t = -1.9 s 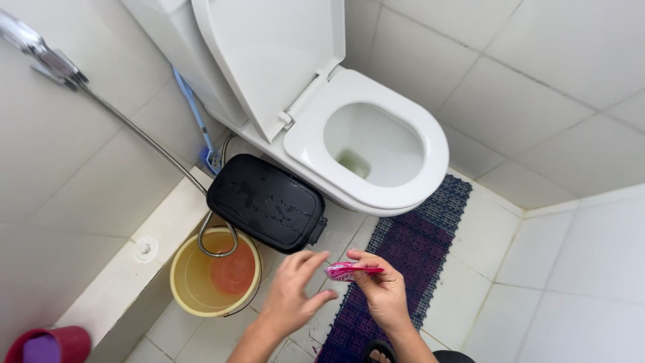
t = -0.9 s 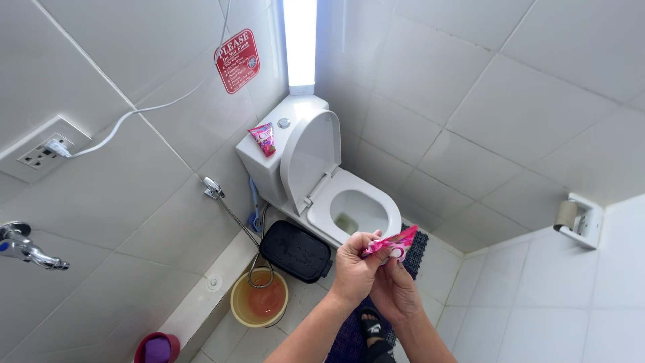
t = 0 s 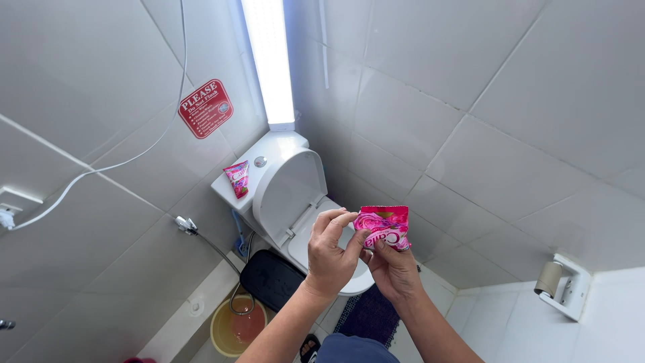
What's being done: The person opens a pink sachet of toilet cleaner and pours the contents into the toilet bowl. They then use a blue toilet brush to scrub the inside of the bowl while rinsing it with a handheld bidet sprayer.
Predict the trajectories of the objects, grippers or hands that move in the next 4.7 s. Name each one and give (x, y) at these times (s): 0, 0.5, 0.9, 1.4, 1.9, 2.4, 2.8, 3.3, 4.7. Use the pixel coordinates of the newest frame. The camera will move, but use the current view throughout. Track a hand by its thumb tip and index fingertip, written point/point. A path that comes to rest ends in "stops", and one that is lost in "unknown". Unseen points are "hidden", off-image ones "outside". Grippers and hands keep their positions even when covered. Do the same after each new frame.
pink Calla powder sachet: (383, 228) (380, 225) (366, 222) (371, 212) (344, 204) (282, 211) (253, 222) (213, 283) (280, 268)
left hand: (366, 230)/(356, 215) (361, 235)/(350, 211) (343, 218)/(338, 214) (349, 214)/(344, 211) (322, 216)/(317, 210) (273, 235)/(250, 220) (242, 243)/(217, 230) (184, 299)/(179, 299) (263, 281)/(259, 270)
right hand: (380, 239)/(380, 224) (374, 236)/(374, 221) (364, 232)/(361, 216) (374, 223)/(367, 209) (352, 216)/(338, 206) (296, 223)/(275, 215) (264, 237)/(241, 230) (221, 297)/(209, 273) (282, 289)/(277, 269)

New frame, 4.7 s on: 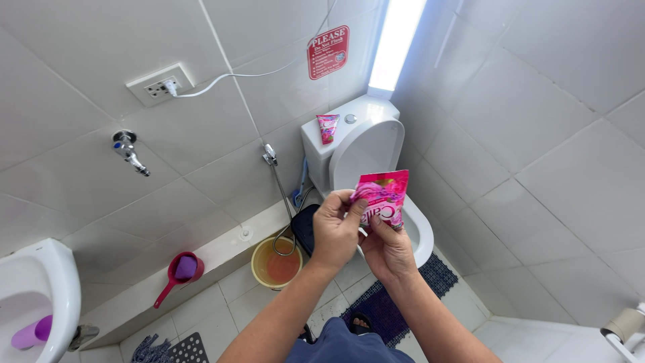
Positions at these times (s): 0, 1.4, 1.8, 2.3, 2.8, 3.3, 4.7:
pink Calla powder sachet: (381, 198) (516, 194) (514, 187) (501, 182) (494, 186) (472, 165) (503, 200)
left hand: (366, 201)/(362, 193) (503, 200)/(486, 166) (428, 186)/(416, 163) (384, 190)/(378, 180) (370, 188)/(366, 179) (366, 184)/(363, 177) (415, 190)/(413, 185)
right hand: (376, 216)/(373, 200) (508, 211)/(508, 198) (504, 198)/(512, 193) (494, 193)/(503, 188) (487, 197)/(495, 193) (465, 178)/(475, 173) (498, 213)/(508, 208)

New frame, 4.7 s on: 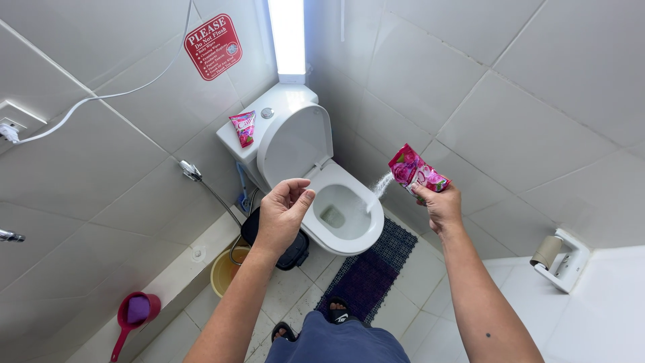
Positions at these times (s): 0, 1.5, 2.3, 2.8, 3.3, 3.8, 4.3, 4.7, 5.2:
pink Calla powder sachet: (416, 170) (352, 113) (382, 157) (411, 159) (368, 118) (368, 123) (434, 154) (415, 145) (370, 134)
left hand: (312, 191)/(312, 184) (249, 200)/(249, 194) (266, 190)/(266, 184) (282, 171)/(281, 164) (295, 167)/(295, 160) (293, 166)/(292, 159) (345, 157)/(344, 151) (342, 147)/(339, 143) (332, 143)/(329, 139)
right hand: (414, 185)/(423, 178) (349, 128)/(358, 120) (386, 167)/(394, 160) (409, 170)/(417, 165) (366, 134)/(374, 128) (369, 137)/(375, 134) (430, 163)/(433, 160) (416, 154)/(417, 149) (373, 144)/(377, 141)

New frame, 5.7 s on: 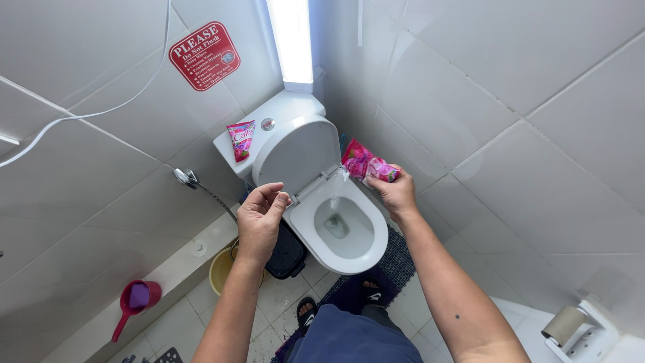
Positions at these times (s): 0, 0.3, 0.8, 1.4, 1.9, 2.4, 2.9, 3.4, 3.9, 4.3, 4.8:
pink Calla powder sachet: (367, 164) (387, 187) (410, 205) (367, 150) (401, 188) (353, 177) (273, 122) (254, 100) (249, 102) (252, 102) (250, 98)
left hand: (284, 195)/(283, 186) (275, 209)/(276, 200) (268, 224)/(269, 215) (248, 228)/(249, 220) (276, 235)/(275, 226) (340, 211)/(321, 190) (270, 136)/(269, 134) (251, 109)/(245, 104) (248, 110)/(244, 110) (252, 115)/(247, 112) (253, 113)/(245, 112)
right hand: (370, 176)/(376, 171) (387, 198)/(396, 191) (407, 215)/(415, 207) (364, 165)/(372, 156) (402, 197)/(407, 188) (359, 197)/(353, 186) (282, 146)/(292, 132) (311, 157)/(317, 153) (337, 191)/(340, 190) (308, 177)/(312, 175) (308, 173)/(312, 171)

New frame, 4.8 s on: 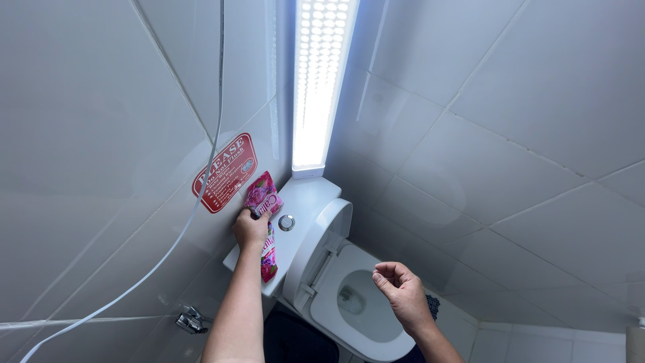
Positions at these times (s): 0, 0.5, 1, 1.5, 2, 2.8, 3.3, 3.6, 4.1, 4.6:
left hand: (269, 212)/(257, 211) (267, 220)/(243, 215) (340, 292)/(332, 284) (383, 300)/(372, 294) (302, 329)/(292, 327) outside outside (367, 346)/(359, 340) (392, 300)/(385, 296) (403, 312)/(395, 312)
right hand: (375, 274)/(374, 269) (362, 261)/(361, 257) (433, 271)/(431, 270) (429, 245)/(423, 242) (431, 252)/(425, 249) (419, 337)/(414, 326) (463, 319)/(457, 311) (433, 272)/(426, 266) (364, 220)/(361, 211) (340, 206)/(336, 193)

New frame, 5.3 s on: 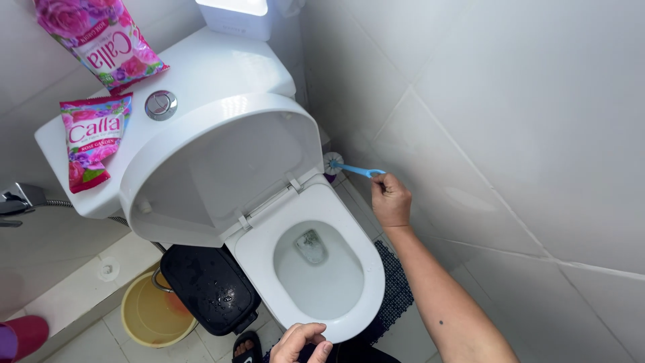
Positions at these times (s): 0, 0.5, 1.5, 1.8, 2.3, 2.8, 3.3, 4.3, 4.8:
blue toilet brush with white bristles: (355, 169) (387, 221) outside outside outside outside outside (253, 332) (313, 286)
left hand: (328, 341)/(321, 328) outside outside outside outside outside outside (105, 347)/(104, 326) (147, 260)/(146, 255)
right hand: (374, 179)/(375, 180) (405, 233)/(407, 233) outside outside outside outside outside (242, 354)/(243, 349) (298, 302)/(302, 294)

